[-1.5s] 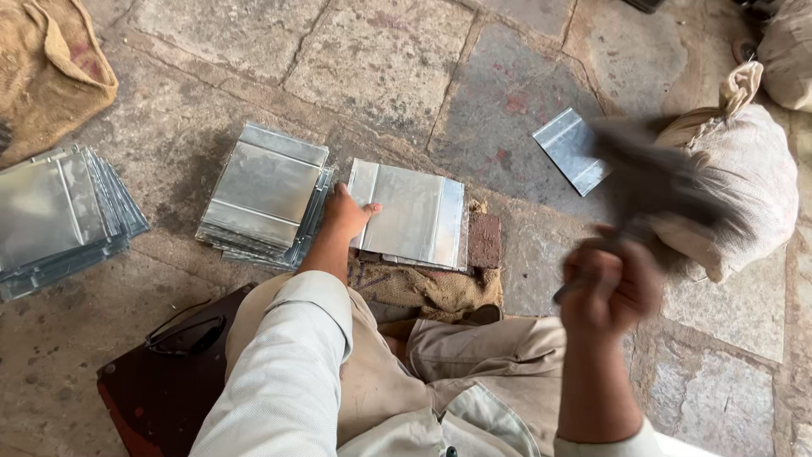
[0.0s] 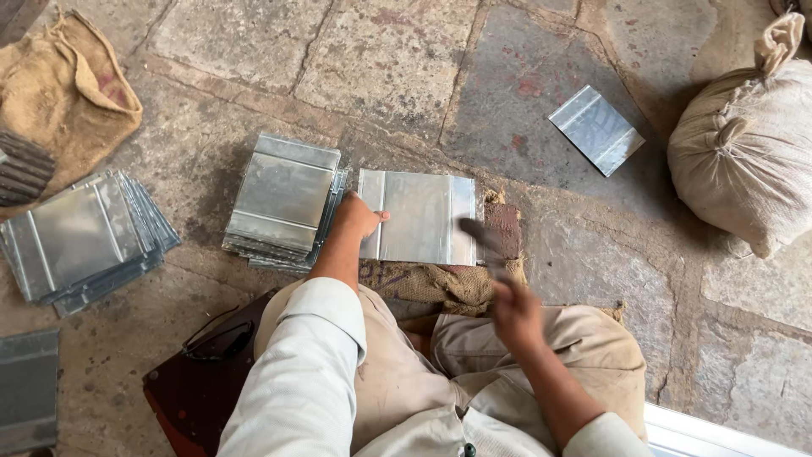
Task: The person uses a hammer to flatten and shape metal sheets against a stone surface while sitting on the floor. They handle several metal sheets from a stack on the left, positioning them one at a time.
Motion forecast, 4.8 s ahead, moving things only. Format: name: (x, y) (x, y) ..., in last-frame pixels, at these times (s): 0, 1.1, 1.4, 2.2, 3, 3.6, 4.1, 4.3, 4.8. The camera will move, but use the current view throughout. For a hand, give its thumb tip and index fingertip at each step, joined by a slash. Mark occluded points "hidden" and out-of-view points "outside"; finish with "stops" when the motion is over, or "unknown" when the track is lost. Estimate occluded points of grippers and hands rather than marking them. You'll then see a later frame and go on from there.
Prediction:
ball-peen hammer: (490, 254) (672, 259) (487, 232) (595, 183) (649, 261) (653, 225) (584, 153) (629, 242) (600, 143)
left hand: (388, 216)/(348, 196) (384, 226)/(341, 195) (382, 228)/(339, 199) (382, 229)/(345, 220) (383, 228)/(350, 225) (385, 229)/(351, 226) (385, 230)/(336, 199) (382, 226)/(345, 177) (385, 229)/(364, 185)
right hand: (497, 279)/(498, 285) (595, 292)/(588, 266) (501, 264)/(505, 255) (589, 243)/(577, 237) (595, 293)/(590, 263) (598, 268)/(584, 249) (573, 220)/(572, 208) (575, 267)/(561, 258) (580, 215)/(570, 213)

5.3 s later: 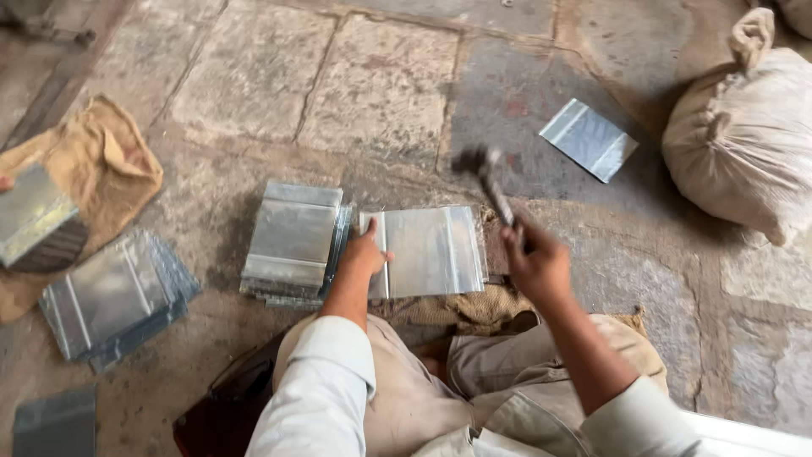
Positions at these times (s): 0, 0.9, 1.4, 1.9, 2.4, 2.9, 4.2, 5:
ball-peen hammer: (494, 190) (640, 185) (528, 144) (484, 211) (477, 235) (556, 158) (511, 223) (475, 252)
right hand: (509, 240)/(517, 224) (588, 239)/(574, 220) (536, 197)/(533, 193) (497, 244)/(503, 238) (486, 250)/(486, 247) (542, 205)/(547, 187) (500, 241)/(500, 245) (480, 261)/(483, 254)

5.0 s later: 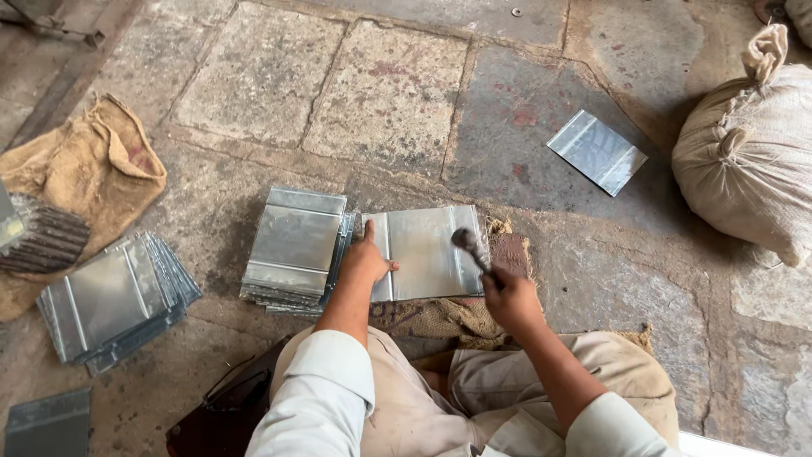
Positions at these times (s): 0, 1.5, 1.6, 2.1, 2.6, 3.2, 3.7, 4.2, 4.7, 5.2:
ball-peen hammer: (480, 259) (530, 244) (524, 265) (537, 295) (533, 312) (536, 320) (553, 315) (543, 315) (554, 327) (567, 354)
grooved metal sheet: (421, 253) (425, 249) (422, 248) (417, 245) (420, 238) (411, 253) (419, 249) (414, 239) (422, 269) (481, 277)
left hand: (398, 267)/(365, 216) (395, 260)/(363, 214) (396, 261)/(363, 213) (385, 245)/(355, 233) (360, 235)/(363, 240) (346, 261)/(358, 264) (360, 255)/(366, 261) (355, 252)/(363, 257) (369, 268)/(380, 268) (428, 301)/(448, 299)
right hand: (484, 269)/(488, 261) (528, 275)/(527, 265) (518, 287)/(517, 283) (531, 300)/(527, 311) (514, 315)/(514, 319) (522, 352)/(535, 314) (577, 338)/(561, 295) (559, 348)/(554, 307) (538, 329)/(560, 287) (499, 318)/(500, 303)

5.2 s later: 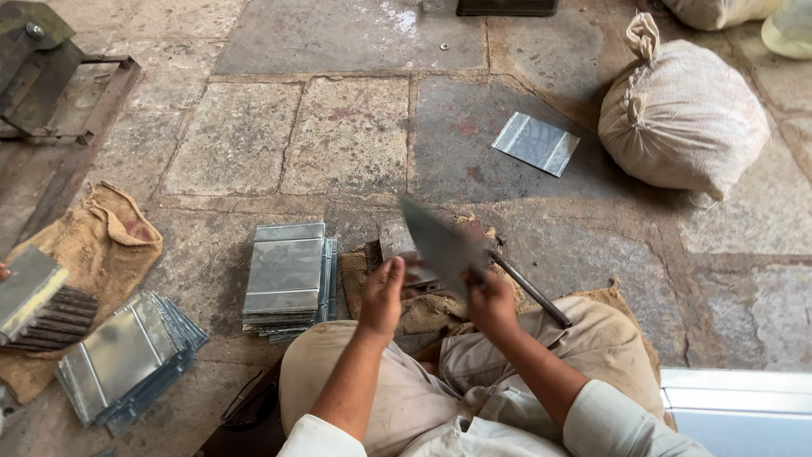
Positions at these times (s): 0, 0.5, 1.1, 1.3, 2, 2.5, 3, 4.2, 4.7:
ball-peen hammer: (514, 275) (514, 275) (499, 248) (530, 168) (469, 192) (447, 269) (581, 226) (499, 158) (461, 237)
grooved metal sheet: (444, 248) (423, 236) (393, 248) stops
left hand: (398, 264)/(417, 265) (367, 253)/(365, 251) (358, 249)/(334, 250) (362, 245)/(336, 249) (363, 241)/(333, 247) (364, 241)/(336, 245) (367, 243)/(342, 248) stops
right hand: (465, 277)/(464, 267) (453, 291)/(467, 274) (506, 262)/(507, 253) (537, 192)/(531, 192) (496, 226)/(497, 244) (464, 287)/(469, 286) (557, 248)/(527, 239) (509, 216)/(504, 212) (479, 266)/(485, 264)

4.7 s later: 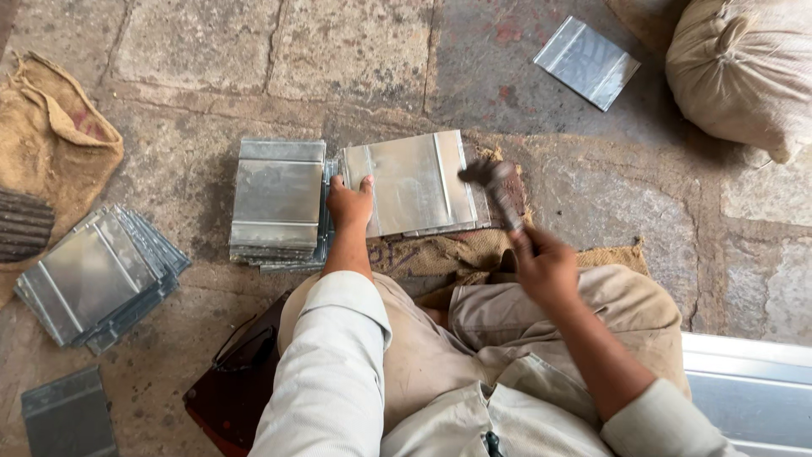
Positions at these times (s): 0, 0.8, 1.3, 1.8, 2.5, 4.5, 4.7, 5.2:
ball-peen hammer: (505, 207) (597, 100) (481, 208) (511, 221) (499, 220) (512, 210) (485, 182) (484, 215)
grooved metal sheet: (409, 184) (409, 187) (410, 187) (413, 191) (415, 189) (414, 197) stops
left hand: (370, 179)/(341, 179) (372, 181)/(341, 181) (372, 183)/(340, 183) (377, 183)/(348, 185) (388, 190)/(340, 164) (388, 197)/(341, 169) stops
right hand: (514, 237)/(519, 232) (589, 197)/(580, 181) (497, 238)/(500, 236) (509, 242)/(510, 242) (510, 239)/(509, 231) (516, 237)/(512, 240) (505, 220)/(504, 215) (497, 230)/(497, 219)

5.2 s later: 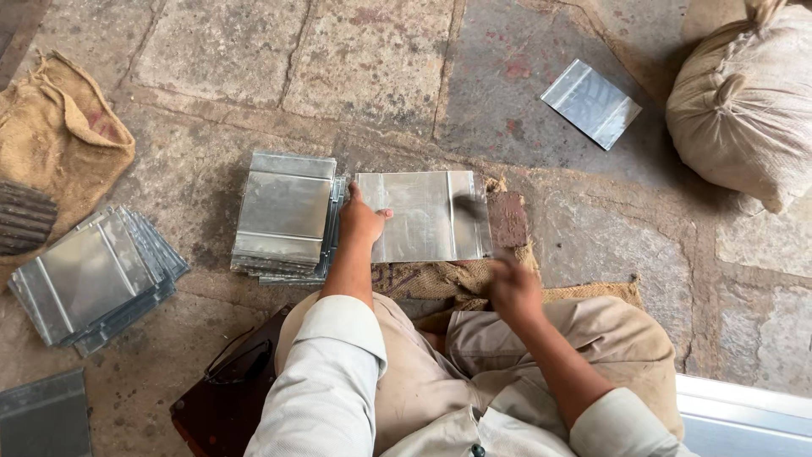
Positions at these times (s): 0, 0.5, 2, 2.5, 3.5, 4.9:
ball-peen hammer: (487, 235) (756, 239) (524, 221) (765, 168) (476, 216) (472, 205)
left hand: (391, 214)/(347, 183) (389, 217)/(346, 185) (385, 220)/(343, 186) (384, 219)/(340, 185) (383, 224)/(336, 185) (379, 226)/(334, 182)
right hand: (498, 251)/(499, 240) (625, 248)/(628, 222) (510, 246)/(505, 234) (665, 226)/(648, 191) (492, 235)/(493, 228) (489, 227)/(487, 221)

